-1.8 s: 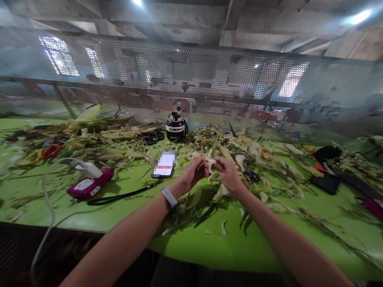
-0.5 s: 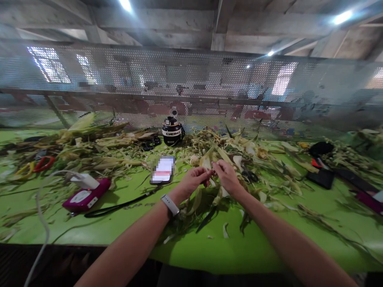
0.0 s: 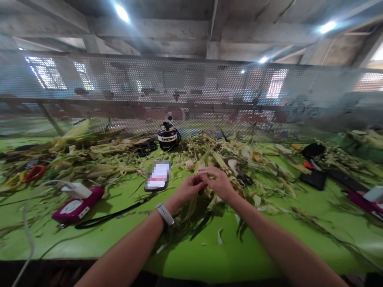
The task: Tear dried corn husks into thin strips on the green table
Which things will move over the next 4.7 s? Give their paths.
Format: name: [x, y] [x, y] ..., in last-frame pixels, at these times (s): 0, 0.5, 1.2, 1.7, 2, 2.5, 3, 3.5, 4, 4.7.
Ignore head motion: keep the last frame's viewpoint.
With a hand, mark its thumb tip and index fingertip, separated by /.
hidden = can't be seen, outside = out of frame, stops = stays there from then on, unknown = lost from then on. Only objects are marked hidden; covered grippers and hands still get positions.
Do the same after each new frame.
whitish corn husk piece: [218, 198] [218, 198] [218, 198] [218, 198] [218, 198] [215, 199] [205, 171] [201, 167] [202, 171] [227, 192]
left hand: [212, 183]/[207, 187] [210, 179]/[208, 184] [185, 164]/[183, 165] [187, 163]/[185, 163] [187, 163]/[187, 165] [193, 165]/[191, 173] [196, 175]/[195, 164] [205, 172]/[206, 178] [201, 169]/[198, 179] [212, 189]/[215, 189]
right hand: [201, 175]/[199, 174] [207, 168]/[204, 170] [220, 158]/[218, 161] [211, 166]/[211, 175] [209, 170]/[210, 177] [218, 195]/[208, 193] [211, 170]/[211, 171] [200, 156]/[201, 161] [222, 149]/[224, 151] [227, 156]/[226, 154]

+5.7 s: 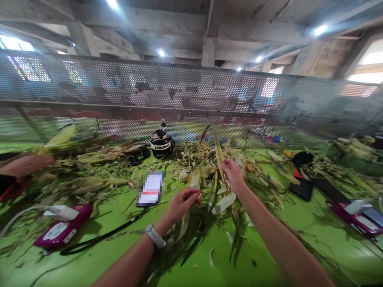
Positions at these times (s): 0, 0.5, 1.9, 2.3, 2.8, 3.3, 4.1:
long narrow corn husk: [219, 155] [191, 173] [227, 172] [226, 167] stops
broad yellow-green corn husk: [195, 179] hidden [196, 183] [206, 175] [210, 185] [208, 181] [209, 180]
left hand: [201, 194]/[202, 194] [201, 184]/[201, 178] [192, 183]/[192, 180] [197, 177]/[200, 180] [207, 182]/[203, 176] [207, 183]/[200, 172] [207, 185]/[203, 190]
right hand: [220, 160]/[219, 162] [204, 188]/[206, 186] [222, 169]/[221, 171] [218, 172]/[211, 179] [209, 181]/[211, 183] [205, 187]/[207, 185] [206, 185]/[209, 185]

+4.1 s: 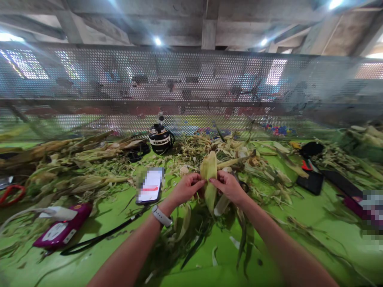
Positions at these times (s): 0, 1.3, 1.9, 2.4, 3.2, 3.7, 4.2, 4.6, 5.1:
broad yellow-green corn husk: [210, 177] [179, 159] [202, 167] [209, 168] [204, 169] [205, 163] [196, 162] [209, 165] [208, 167]
dark-handled scissors: hidden hidden hidden hidden hidden [245, 185] [228, 179] stops
left hand: [209, 182]/[205, 187] [184, 165]/[183, 167] [204, 176]/[198, 180] [196, 180]/[196, 186] [201, 176]/[200, 175] [200, 176]/[198, 173] [199, 172]/[196, 172] [200, 175]/[201, 171] [202, 176]/[203, 173]
right hand: [208, 182]/[210, 181] [250, 183]/[246, 182] [203, 165]/[205, 171] [221, 160]/[226, 169] [239, 182]/[242, 184] [251, 189]/[255, 193] [226, 184]/[229, 184] [226, 189]/[231, 190] [225, 186]/[231, 189]

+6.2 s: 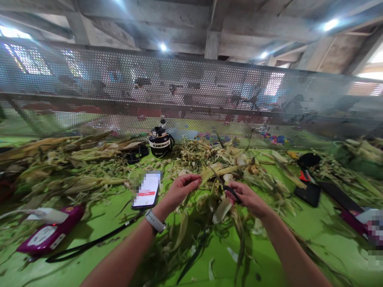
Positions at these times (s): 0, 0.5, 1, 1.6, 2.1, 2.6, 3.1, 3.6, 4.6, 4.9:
broad yellow-green corn husk: [209, 172] [209, 172] [198, 170] [210, 178] [226, 185] [225, 185] [220, 188] [188, 162] [172, 168] [187, 179]
dark-handled scissors: [228, 188] [231, 182] [233, 183] hidden hidden hidden hidden [233, 188] [207, 200] [207, 196]
left hand: [203, 182]/[203, 179] [201, 181]/[201, 178] [201, 180]/[197, 173] [210, 189]/[209, 186] [218, 201]/[217, 204] [221, 206]/[219, 210] [222, 218]/[216, 217] [200, 179]/[195, 181] [191, 172]/[188, 176] [197, 176]/[194, 179]
right hand: [224, 193]/[229, 197] [226, 185]/[232, 190] [233, 184]/[237, 188] [216, 191]/[211, 182] [224, 180]/[226, 184] [219, 187]/[221, 188] [219, 185]/[220, 187] [238, 195]/[239, 194] [200, 202]/[212, 204] [201, 200]/[212, 203]

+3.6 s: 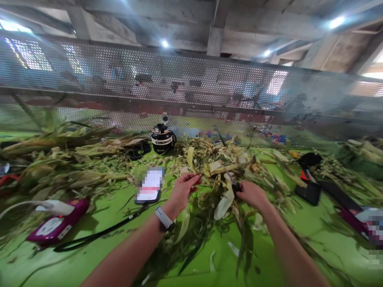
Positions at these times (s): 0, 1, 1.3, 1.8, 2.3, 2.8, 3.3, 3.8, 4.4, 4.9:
broad yellow-green corn husk: [191, 159] [175, 165] [189, 175] [203, 187] [208, 161] [233, 186] [237, 188] [238, 192] stops
dark-handled scissors: [235, 186] [209, 196] [209, 192] [213, 193] [245, 182] [240, 177] stops
left hand: [203, 176]/[198, 178] [193, 168]/[191, 172] [200, 172]/[196, 176] [201, 174]/[197, 178] [210, 182]/[207, 181] [218, 191]/[216, 196] [215, 187]/[215, 189] [214, 186]/[215, 193] [214, 187]/[215, 191] [215, 189]/[216, 192]
right hand: [239, 193]/[240, 192] [202, 198]/[213, 201] [203, 196]/[214, 199] [207, 191]/[214, 197] [246, 185]/[246, 185] [217, 187]/[214, 187] [218, 183]/[220, 189] stops

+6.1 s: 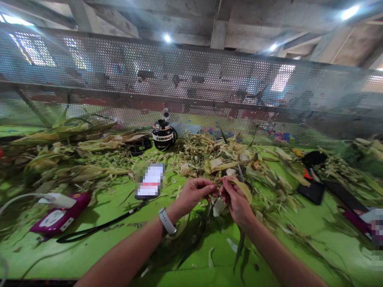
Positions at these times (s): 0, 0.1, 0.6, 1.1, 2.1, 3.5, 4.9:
broad yellow-green corn husk: [241, 187] [240, 187] [240, 191] [239, 192] [242, 192] [242, 192] [241, 195]

